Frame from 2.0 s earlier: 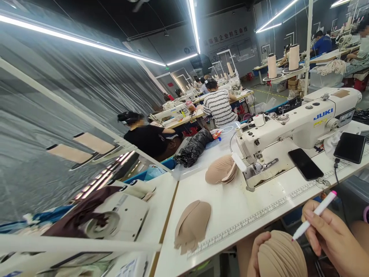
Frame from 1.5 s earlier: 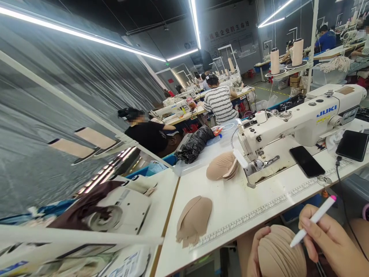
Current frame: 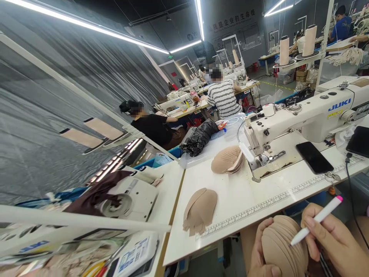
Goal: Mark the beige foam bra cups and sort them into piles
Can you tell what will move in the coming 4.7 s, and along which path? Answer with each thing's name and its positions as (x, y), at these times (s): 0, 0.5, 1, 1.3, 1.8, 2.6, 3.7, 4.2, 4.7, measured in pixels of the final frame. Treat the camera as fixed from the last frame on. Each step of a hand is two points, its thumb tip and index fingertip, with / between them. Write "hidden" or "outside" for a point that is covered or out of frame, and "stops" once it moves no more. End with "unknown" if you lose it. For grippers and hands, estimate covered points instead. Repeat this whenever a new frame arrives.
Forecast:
white marker pen with pink end: (317, 221) (311, 226) (315, 226) (310, 221) (309, 222) (323, 222) (313, 198) (304, 202) (310, 204)
thick stack of beige foam bra cups: (284, 247) (284, 247) (281, 244) (281, 244) (282, 244) (283, 245) hidden hidden (272, 235)
left hand: (277, 275)/(272, 222) (277, 275)/(272, 222) (274, 270)/(270, 220) (274, 269)/(269, 221) (276, 270)/(270, 219) (274, 263)/(266, 212) unknown
right hand: (304, 218)/(308, 243) (295, 224)/(300, 248) (298, 223)/(301, 246) (295, 218)/(300, 241) (296, 217)/(301, 242) (300, 223)/(290, 209) (304, 195)/(301, 206) (298, 192)/(301, 213) (300, 199)/(302, 220)

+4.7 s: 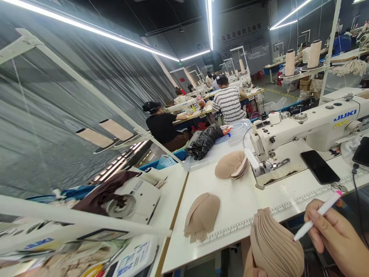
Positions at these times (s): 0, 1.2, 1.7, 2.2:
white marker pen with pink end: (318, 215) (310, 226) (311, 223) (306, 224)
left hand: (258, 238)/(264, 219) (266, 273)/(274, 224) unknown
right hand: (307, 209)/(309, 231) (301, 217)/(307, 245) (299, 217)/(304, 244) (296, 218)/(303, 247)

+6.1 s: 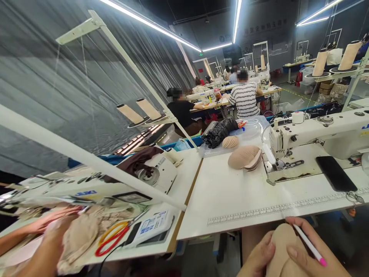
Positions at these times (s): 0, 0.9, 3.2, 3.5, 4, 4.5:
white marker pen with pink end: (308, 243) (319, 240) (314, 220) (322, 228) (329, 231) (334, 244)
fanned stack of beige foam bra cups: (285, 252) (302, 266) (296, 241) (299, 247) (306, 254) (298, 249)
left hand: (273, 242)/(286, 232) (297, 260)/(293, 231) (275, 236)/(287, 221) (275, 232)/(287, 222) (281, 229)/(297, 223) (280, 235)/(290, 225)
right hand: (290, 242)/(286, 220) (304, 236)/(301, 216) (310, 210)/(297, 202) (314, 216)/(303, 207) (319, 218)/(308, 205) (313, 231)/(310, 222)

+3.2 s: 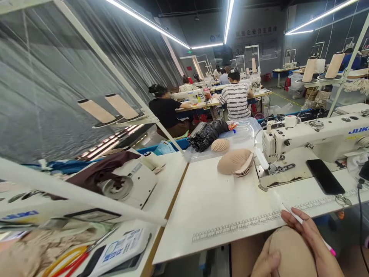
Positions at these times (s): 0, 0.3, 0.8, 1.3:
white marker pen with pink end: (308, 229) (316, 237) (324, 240) (330, 255)
fanned stack of beige foam bra cups: (291, 254) (295, 260) (302, 268) (294, 263)
left hand: (270, 252)/(281, 231) (269, 246)/(281, 233) (275, 242)/(291, 233) (275, 249)/(284, 236)
right hand: (304, 218)/(291, 210) (309, 225)/(297, 215) (315, 228)/(302, 212) (309, 242)/(305, 232)

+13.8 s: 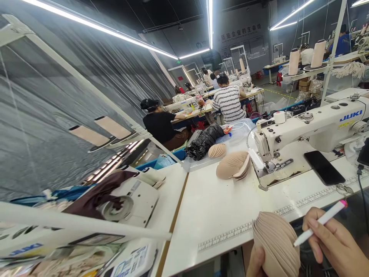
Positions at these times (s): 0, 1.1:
left hand: (259, 236)/(266, 225) (259, 246)/(268, 230)
right hand: (309, 216)/(308, 238) (305, 221)/(305, 245)

